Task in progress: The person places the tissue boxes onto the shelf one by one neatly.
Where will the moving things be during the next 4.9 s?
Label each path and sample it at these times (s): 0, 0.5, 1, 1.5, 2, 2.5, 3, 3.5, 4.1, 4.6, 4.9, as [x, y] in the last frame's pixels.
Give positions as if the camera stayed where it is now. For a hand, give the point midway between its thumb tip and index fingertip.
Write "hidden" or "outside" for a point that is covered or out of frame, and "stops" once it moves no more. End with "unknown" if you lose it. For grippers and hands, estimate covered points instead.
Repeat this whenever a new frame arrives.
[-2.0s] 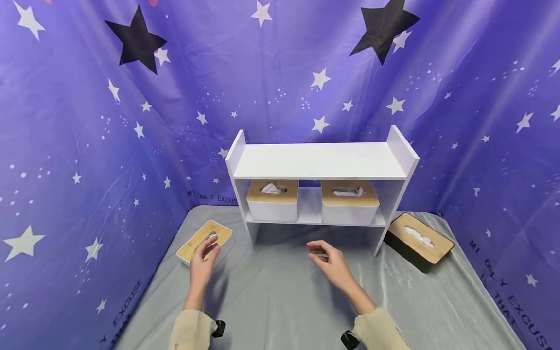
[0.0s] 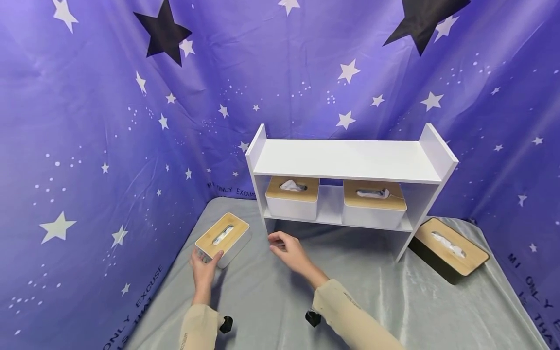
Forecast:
white tissue box with wooden lid: [223, 240] [224, 239] [225, 239] [233, 241] [239, 246] [239, 246] [239, 247] [238, 248] [240, 250] [240, 252] [244, 254]
left hand: [209, 252] [210, 253] [210, 253] [214, 251] [218, 256] [220, 256] [221, 256] [220, 257] [220, 258] [220, 261] [223, 263]
right hand: [272, 244] [273, 246] [275, 248] [273, 253] [270, 256] [264, 256] [264, 255] [265, 256] [267, 257] [268, 260] [273, 262]

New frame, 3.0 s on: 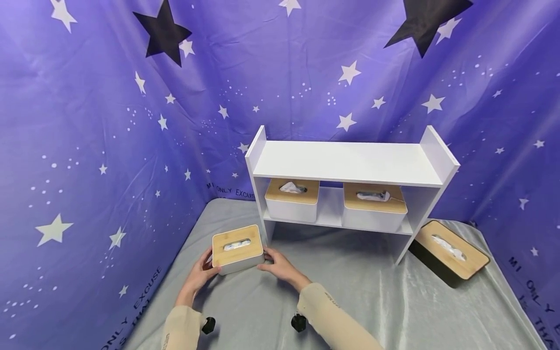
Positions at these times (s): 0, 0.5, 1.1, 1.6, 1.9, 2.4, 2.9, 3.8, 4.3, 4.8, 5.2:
white tissue box with wooden lid: [238, 249] [237, 250] [239, 252] [240, 255] [243, 256] [251, 254] [257, 250] [267, 243] [272, 240] [279, 236] [284, 233]
left hand: [220, 258] [219, 259] [219, 260] [219, 263] [221, 265] [229, 263] [234, 258] [243, 251] [247, 248] [251, 245] [256, 241]
right hand: [264, 257] [264, 258] [266, 259] [268, 262] [272, 264] [281, 265] [289, 261] [300, 256] [307, 255] [314, 252] [320, 250]

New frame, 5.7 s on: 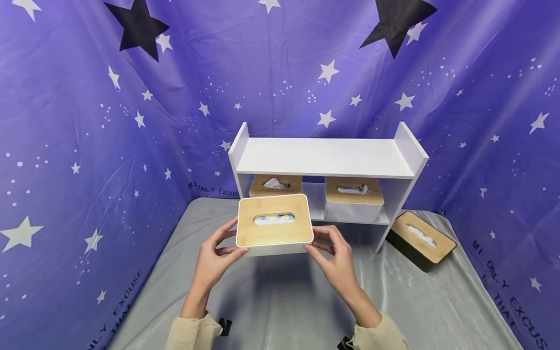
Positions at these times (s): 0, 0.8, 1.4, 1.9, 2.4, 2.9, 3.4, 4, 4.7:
white tissue box with wooden lid: [275, 224] [280, 217] [283, 208] [285, 202] [287, 196] [287, 187] [287, 171] [286, 147] [286, 144]
left hand: [246, 233] [249, 226] [250, 218] [252, 211] [253, 206] [253, 196] [253, 179] [254, 150] [258, 142]
right hand: [311, 239] [320, 233] [324, 225] [328, 219] [330, 213] [332, 203] [334, 186] [331, 156] [326, 148]

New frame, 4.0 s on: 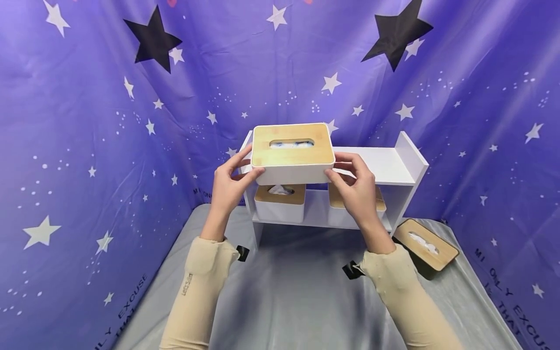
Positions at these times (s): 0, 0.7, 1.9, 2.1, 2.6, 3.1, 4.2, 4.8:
left hand: [261, 155] [265, 148] [261, 151] [262, 158] [289, 186] [342, 208] [419, 240] [429, 241]
right hand: [335, 162] [329, 154] [324, 158] [331, 163] [364, 188] [394, 207] [440, 238] [453, 254]

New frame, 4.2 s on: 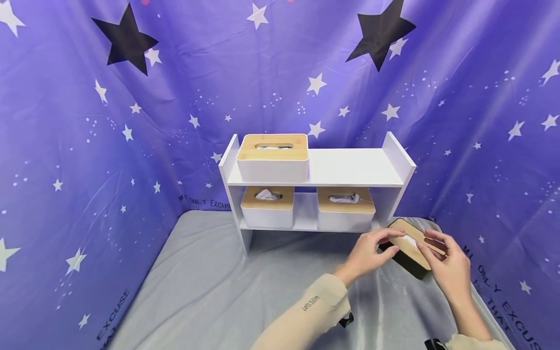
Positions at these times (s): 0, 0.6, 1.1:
right hand: [429, 239] [442, 254] [441, 267]

